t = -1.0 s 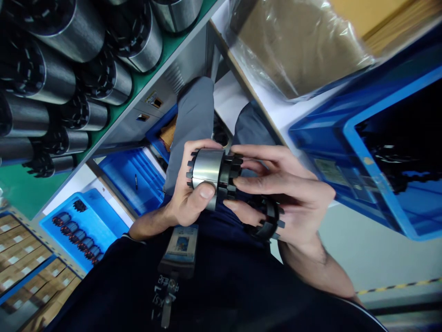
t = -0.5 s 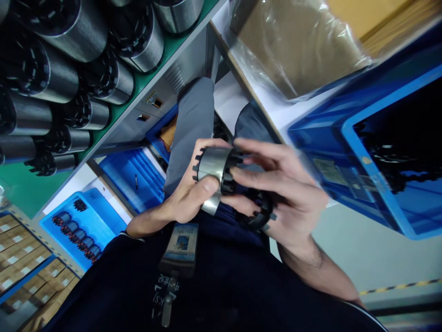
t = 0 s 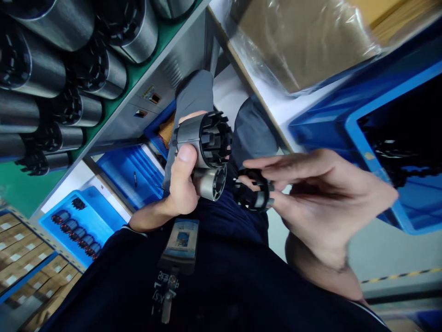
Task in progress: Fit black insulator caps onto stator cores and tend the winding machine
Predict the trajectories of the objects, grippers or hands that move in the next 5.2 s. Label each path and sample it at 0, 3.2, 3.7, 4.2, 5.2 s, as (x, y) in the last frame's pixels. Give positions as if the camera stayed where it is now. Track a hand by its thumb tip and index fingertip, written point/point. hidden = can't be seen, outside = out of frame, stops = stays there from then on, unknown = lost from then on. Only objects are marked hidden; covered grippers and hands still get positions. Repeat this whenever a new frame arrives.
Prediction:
left hand: (180, 149)/(228, 145) (108, 209)/(86, 211) (95, 222)/(77, 218) unknown

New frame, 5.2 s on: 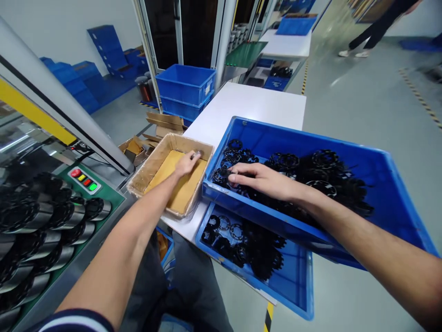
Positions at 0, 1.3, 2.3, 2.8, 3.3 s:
steel stator core: hidden (109, 302) (121, 290) (96, 292) (92, 291)
steel stator core: hidden outside outside (103, 331) (97, 331)
black insulator cap: hidden (116, 303) (130, 286) (106, 284) (104, 285)
black insulator cap: hidden (121, 319) (153, 319) (115, 325) outside
left hand: (204, 157)/(200, 156) (96, 307)/(123, 287) (105, 282)/(144, 276) (82, 281)/(109, 289) (84, 276)/(106, 289)
right hand: (226, 177)/(233, 187) outside/(105, 289) outside/(112, 314) outside/(116, 325) outside/(101, 308)

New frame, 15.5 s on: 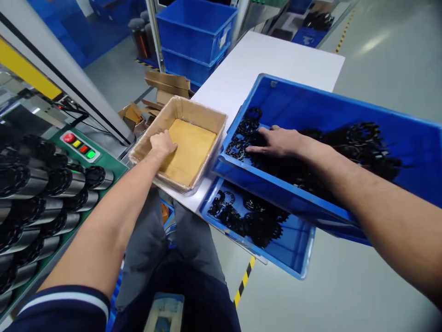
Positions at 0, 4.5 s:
left hand: (176, 146)/(165, 137) (139, 238)/(164, 241)
right hand: (240, 147)/(255, 136) (137, 277)/(145, 264)

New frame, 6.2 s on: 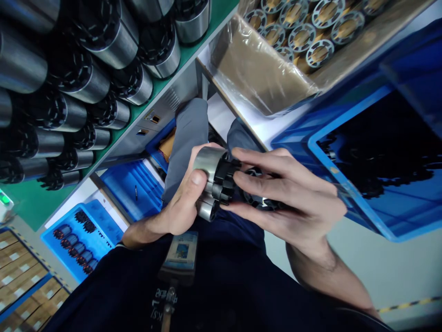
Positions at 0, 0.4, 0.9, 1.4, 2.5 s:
steel stator core: (209, 169) (213, 170) (209, 161) (191, 145) (163, 151)
steel stator core: (207, 207) (208, 205) (213, 198) (207, 182) (192, 184)
black insulator cap: (227, 178) (234, 178) (224, 163) (205, 143) (184, 150)
black insulator cap: (261, 189) (275, 186) (261, 181) (248, 176) (208, 186)
left hand: (202, 162)/(223, 152) (210, 165)/(230, 156) (188, 146)/(223, 148) (159, 137)/(206, 152) (127, 151)/(202, 153)

